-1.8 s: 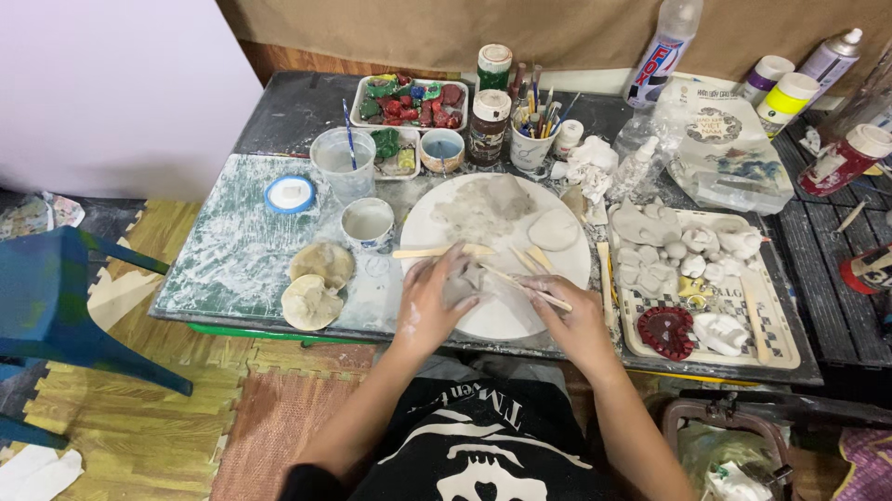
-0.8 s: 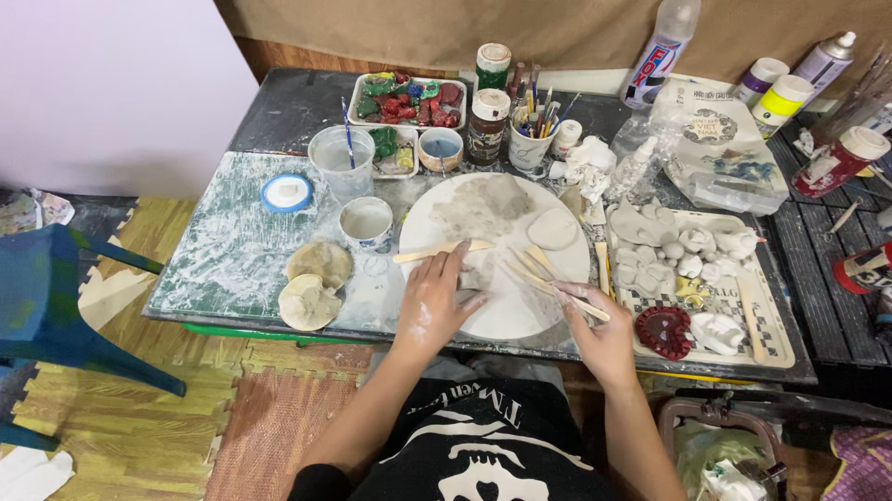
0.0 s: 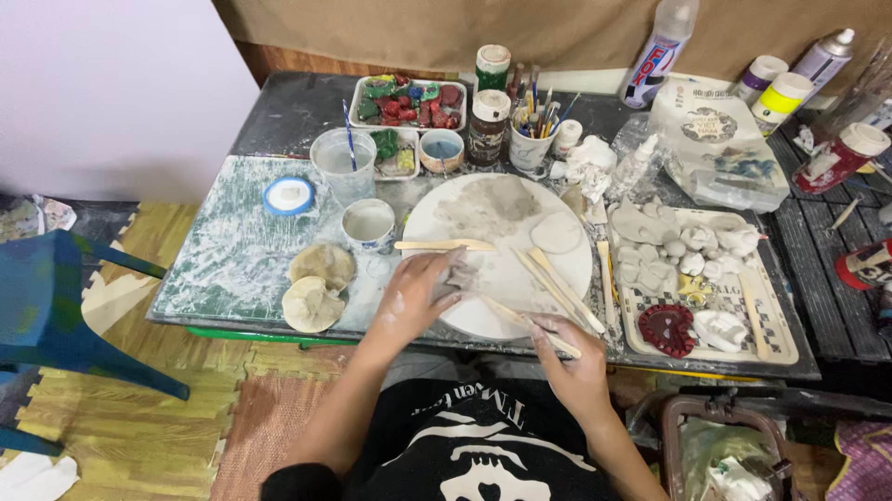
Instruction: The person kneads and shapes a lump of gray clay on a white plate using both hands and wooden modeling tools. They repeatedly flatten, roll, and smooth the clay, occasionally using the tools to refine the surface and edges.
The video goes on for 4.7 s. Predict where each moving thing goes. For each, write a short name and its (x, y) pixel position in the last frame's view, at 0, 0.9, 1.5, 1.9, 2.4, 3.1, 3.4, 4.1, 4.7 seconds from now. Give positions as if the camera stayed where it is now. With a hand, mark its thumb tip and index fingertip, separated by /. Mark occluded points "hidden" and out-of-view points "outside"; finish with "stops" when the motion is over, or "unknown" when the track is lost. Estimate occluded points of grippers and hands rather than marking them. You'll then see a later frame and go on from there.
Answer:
wooden modeling tool: (532, 327) (513, 289) (503, 260) (516, 259) (516, 266) (510, 254) (500, 254) (493, 255) (509, 235)
left hand: (461, 298)/(459, 247) (448, 294)/(451, 268) (465, 293)/(477, 257) (464, 328)/(484, 287) (479, 334)/(476, 276) (476, 329)/(478, 274) (477, 329)/(477, 271) (470, 331)/(470, 273) (466, 324)/(464, 267)
right hand: (536, 332)/(536, 317) (522, 298)/(514, 282) (497, 271)/(498, 263) (505, 270)/(507, 265) (503, 278)/(512, 273) (498, 267)/(498, 255) (488, 265)/(492, 261) (483, 268)/(482, 262) (498, 247)/(503, 256)

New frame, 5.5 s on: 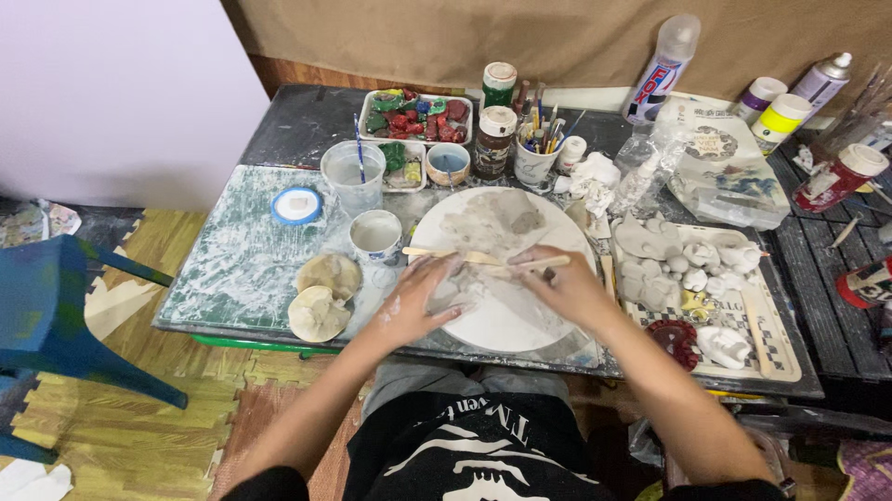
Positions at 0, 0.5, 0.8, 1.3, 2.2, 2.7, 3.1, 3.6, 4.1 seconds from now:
wooden modeling tool: (527, 266) (535, 288) (524, 288) (521, 311) (555, 320) (539, 277) (521, 260) (526, 281) hidden
small piece of gray clay: (457, 284) (453, 287) (451, 291) (449, 291) (485, 292) (497, 294) hidden hidden hidden
left hand: (459, 311)/(461, 255) (459, 306)/(470, 261) (457, 306)/(471, 263) (456, 308)/(467, 259) (476, 328)/(481, 277) (487, 328)/(490, 283) (491, 329)/(495, 280) (492, 338)/(490, 288) (497, 337)/(492, 294)
right hand: (515, 275)/(509, 268) (529, 303)/(521, 290) (528, 302)/(519, 290) (536, 327)/(525, 313) (550, 329)/(539, 314) (528, 288)/(527, 277) (512, 270)/(515, 272) (517, 285)/(521, 279) (506, 318)/(509, 312)

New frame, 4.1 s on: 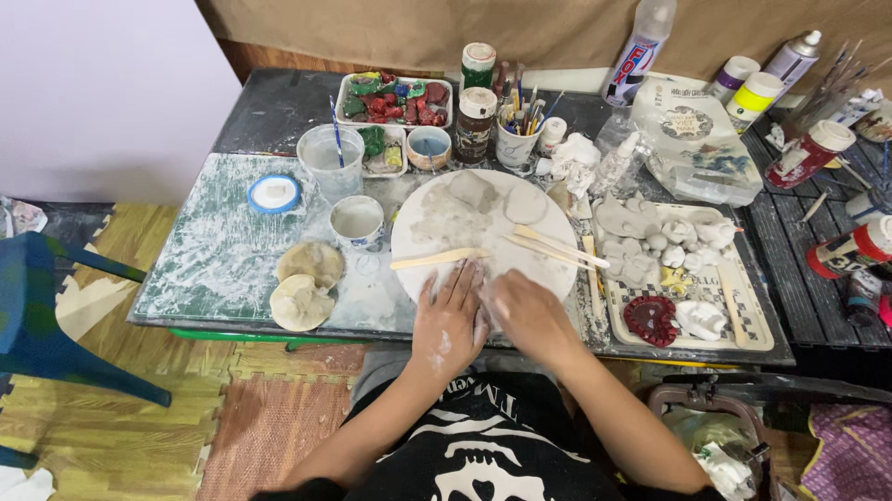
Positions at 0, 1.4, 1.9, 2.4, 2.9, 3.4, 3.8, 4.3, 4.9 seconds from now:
small piece of gray clay: hidden (452, 287) (470, 285) (476, 282) (487, 280) (485, 278) stops
left hand: (483, 318)/(476, 277) (456, 312)/(457, 251) (466, 325)/(459, 259) (472, 314)/(470, 259) (478, 304)/(474, 254) (471, 300)/(472, 255) (467, 297)/(477, 248) (472, 301)/(468, 249) (473, 298)/(468, 248)
right hand: (491, 299)/(494, 293) (518, 344)/(520, 283) (479, 292)/(493, 284) (496, 297)/(496, 281) (504, 293)/(508, 284) (505, 293)/(510, 279) (492, 294)/(501, 260) (500, 301)/(504, 257) (501, 301)/(511, 260)

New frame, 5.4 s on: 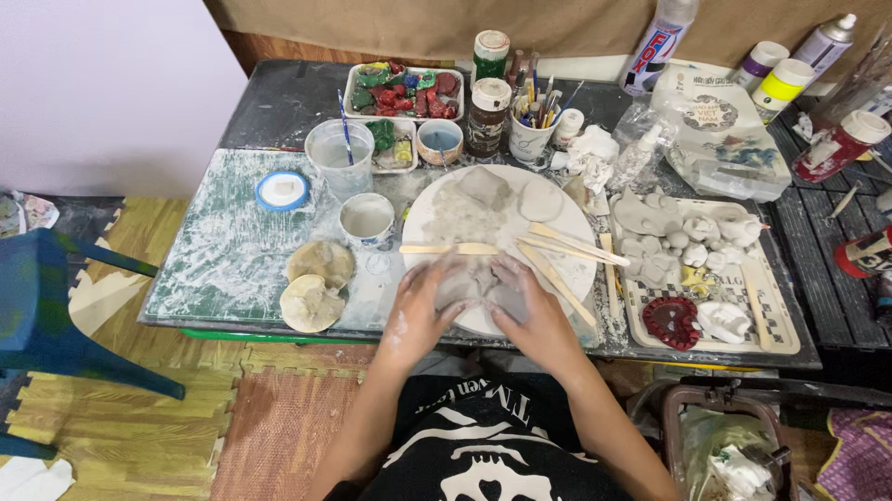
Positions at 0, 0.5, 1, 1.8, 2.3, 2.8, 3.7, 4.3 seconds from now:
small piece of gray clay: (475, 283) (482, 285) (493, 286) (500, 285) hidden hidden hidden hidden
left hand: (468, 306)/(453, 248) (480, 301)/(476, 268) (492, 305)/(492, 259) (509, 307)/(500, 249) (445, 249)/(450, 228) (453, 253)/(464, 228) (457, 239)/(453, 215) (452, 235)/(449, 203)
right hand: (491, 310)/(505, 257) (505, 308)/(522, 270) (517, 303)/(535, 267) (508, 303)/(522, 264) (523, 296)/(532, 268) (494, 310)/(497, 282) (524, 324)/(522, 298) (500, 313)/(505, 289)

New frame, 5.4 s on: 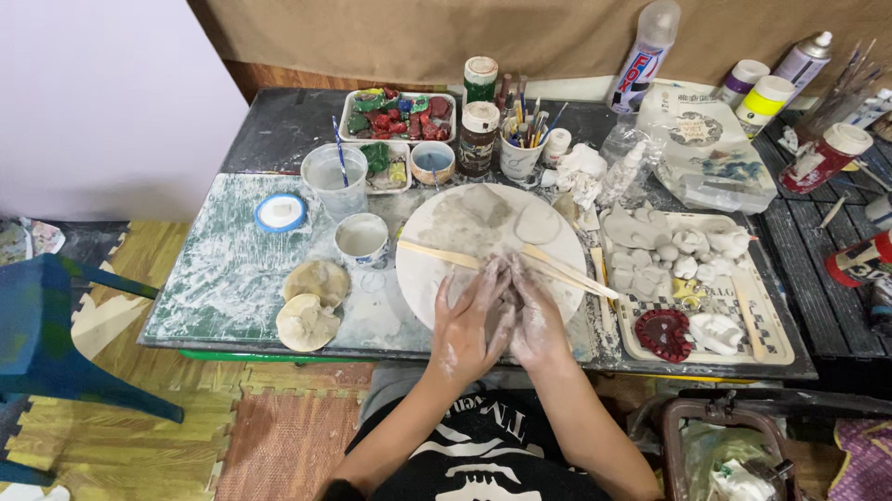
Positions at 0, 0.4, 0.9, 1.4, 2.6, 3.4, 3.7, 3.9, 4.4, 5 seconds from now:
small piece of gray clay: (499, 301) hidden hidden hidden (489, 257) hidden hidden hidden hidden hidden
left hand: (509, 315)/(499, 272) (443, 252)/(451, 225) (470, 262)/(447, 216) (496, 260)/(440, 219) (459, 250)/(439, 209) (540, 324)/(487, 223) (532, 315)/(482, 229) (501, 277)/(475, 230) (507, 310)/(529, 270) (457, 263)/(479, 215)
right hand: (519, 269)/(508, 251) (464, 281)/(466, 232) (494, 265)/(512, 216) (500, 265)/(468, 236) (534, 238)/(548, 181) (492, 248)/(469, 235) (497, 263)/(468, 240) (483, 253)/(483, 230) (484, 240)/(451, 251) (499, 229)/(508, 191)

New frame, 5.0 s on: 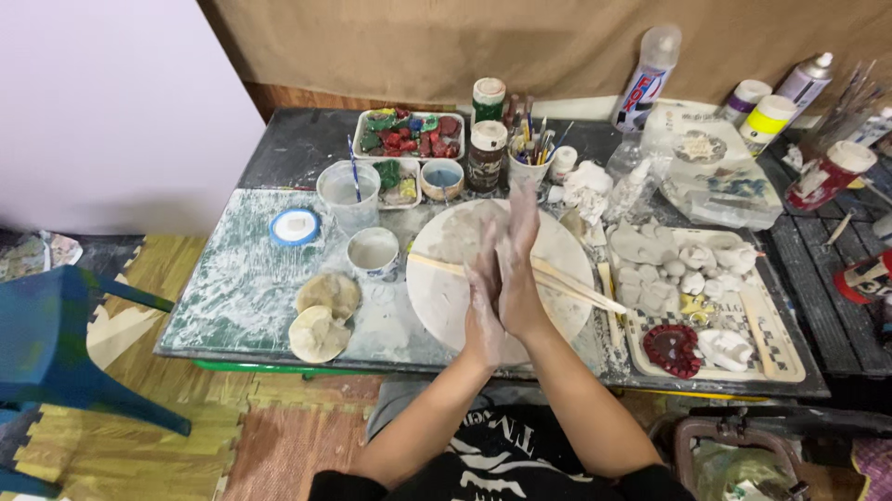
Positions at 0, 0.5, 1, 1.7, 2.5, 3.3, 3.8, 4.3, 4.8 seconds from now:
small piece of gray clay: hidden hidden hidden hidden (523, 275) hidden hidden hidden (459, 277)
left hand: (471, 278)/(492, 232) (507, 267)/(513, 240) (487, 275)/(479, 233) (528, 311)/(566, 288) (532, 274)/(506, 243) (508, 333)/(485, 270) (507, 280)/(503, 246) (467, 281)/(485, 268) (443, 266)/(442, 247)
right hand: (513, 245)/(520, 209) (552, 309)/(571, 220) (501, 263)/(517, 219) (527, 271)/(530, 236) (541, 251)/(526, 239) (535, 279)/(520, 285) (506, 283)/(530, 228) (516, 253)/(536, 209) (516, 297)/(531, 256)

